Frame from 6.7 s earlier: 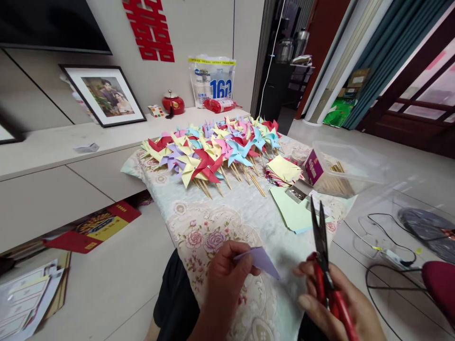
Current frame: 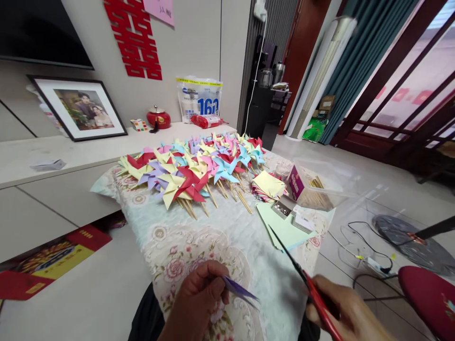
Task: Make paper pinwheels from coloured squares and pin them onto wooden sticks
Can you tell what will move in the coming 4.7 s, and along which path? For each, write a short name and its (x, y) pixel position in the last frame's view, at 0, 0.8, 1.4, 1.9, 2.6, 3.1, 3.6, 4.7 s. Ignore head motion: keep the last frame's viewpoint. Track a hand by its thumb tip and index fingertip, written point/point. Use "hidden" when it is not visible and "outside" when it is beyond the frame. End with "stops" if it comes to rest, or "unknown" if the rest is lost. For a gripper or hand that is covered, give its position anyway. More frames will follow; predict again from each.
purple paper square: (239, 289) (238, 279) (243, 232) (242, 222) (242, 223) (243, 227) (245, 232) (244, 243)
left hand: (228, 278)/(226, 281) (227, 272)/(225, 272) (240, 228)/(236, 229) (243, 231)/(240, 212) (242, 226)/(239, 217) (241, 223)/(240, 237) (238, 216)/(244, 225) (248, 229)/(246, 226)

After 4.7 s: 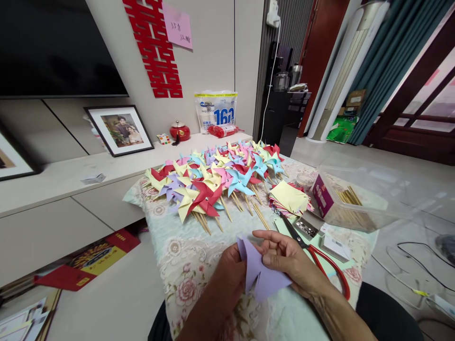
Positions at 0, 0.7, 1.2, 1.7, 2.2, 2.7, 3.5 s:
purple paper square: (260, 271) (247, 256) (254, 254) (254, 253) (254, 248) (241, 239) (245, 237)
left hand: (264, 254)/(263, 249) (253, 245)/(251, 244) (258, 249)/(257, 242) (258, 248)/(254, 239) (258, 250)/(254, 241) (243, 240)/(240, 239) (248, 243)/(244, 248)
right hand: (262, 260)/(254, 236) (259, 263)/(255, 230) (261, 247)/(258, 230) (260, 249)/(257, 226) (259, 246)/(258, 225) (263, 260)/(256, 249) (253, 268)/(245, 272)

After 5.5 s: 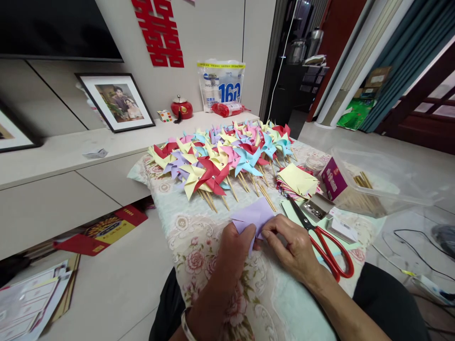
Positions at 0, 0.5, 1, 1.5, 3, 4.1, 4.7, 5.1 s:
purple paper square: (255, 218) (257, 222) (259, 222) (266, 225) (271, 216) (265, 227) stops
right hand: (269, 231)/(265, 240) (267, 229)/(266, 236) (268, 228)/(268, 234) (267, 225)/(278, 193) (273, 220)/(277, 193) (265, 230)/(268, 198) (269, 231)/(265, 201) (267, 231)/(262, 206)

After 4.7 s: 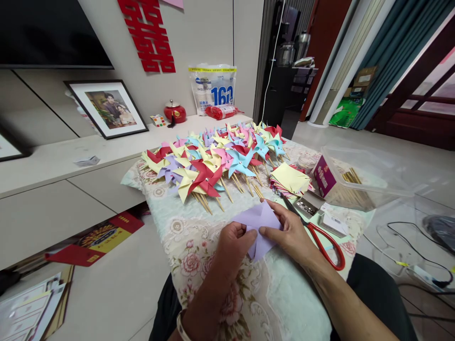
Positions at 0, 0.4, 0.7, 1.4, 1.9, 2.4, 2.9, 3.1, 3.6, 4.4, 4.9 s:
purple paper square: (259, 227) (259, 228) (250, 223) (245, 218) (249, 218) (250, 218) (251, 217) (251, 218) (250, 219) (262, 246) (265, 247)
left hand: (261, 231)/(257, 234) (260, 229)/(258, 232) (252, 224)/(250, 227) (247, 224)/(238, 235) (250, 226)/(246, 235) (253, 226)/(252, 231) (254, 226)/(252, 234) (254, 227)/(252, 233) (250, 227)/(243, 236) (249, 247)/(245, 246) (255, 246)/(255, 245)
right hand: (262, 229)/(258, 200) (260, 229)/(254, 206) (266, 221)/(265, 203) (257, 243)/(251, 246) (261, 232)/(261, 241) (259, 228)/(262, 238) (259, 229)/(261, 238) (260, 229)/(262, 239) (260, 226)/(263, 232) (263, 248)/(251, 208) (263, 248)/(251, 208)

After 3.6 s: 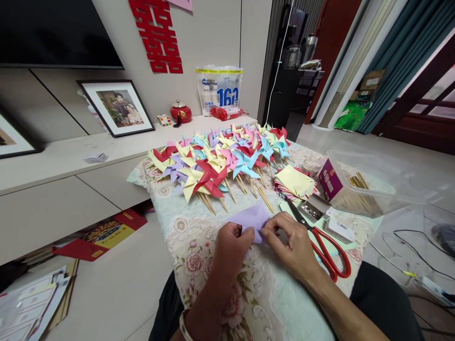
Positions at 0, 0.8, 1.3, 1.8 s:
purple paper square: (255, 221) (266, 249) (269, 250) (268, 239)
left hand: (254, 229)/(247, 238) (253, 250)/(249, 248) (259, 249)/(260, 247) (266, 226)/(259, 229)
right hand: (264, 228)/(267, 235) (267, 251)/(256, 210) (267, 250)/(255, 210) (268, 239)/(263, 201)

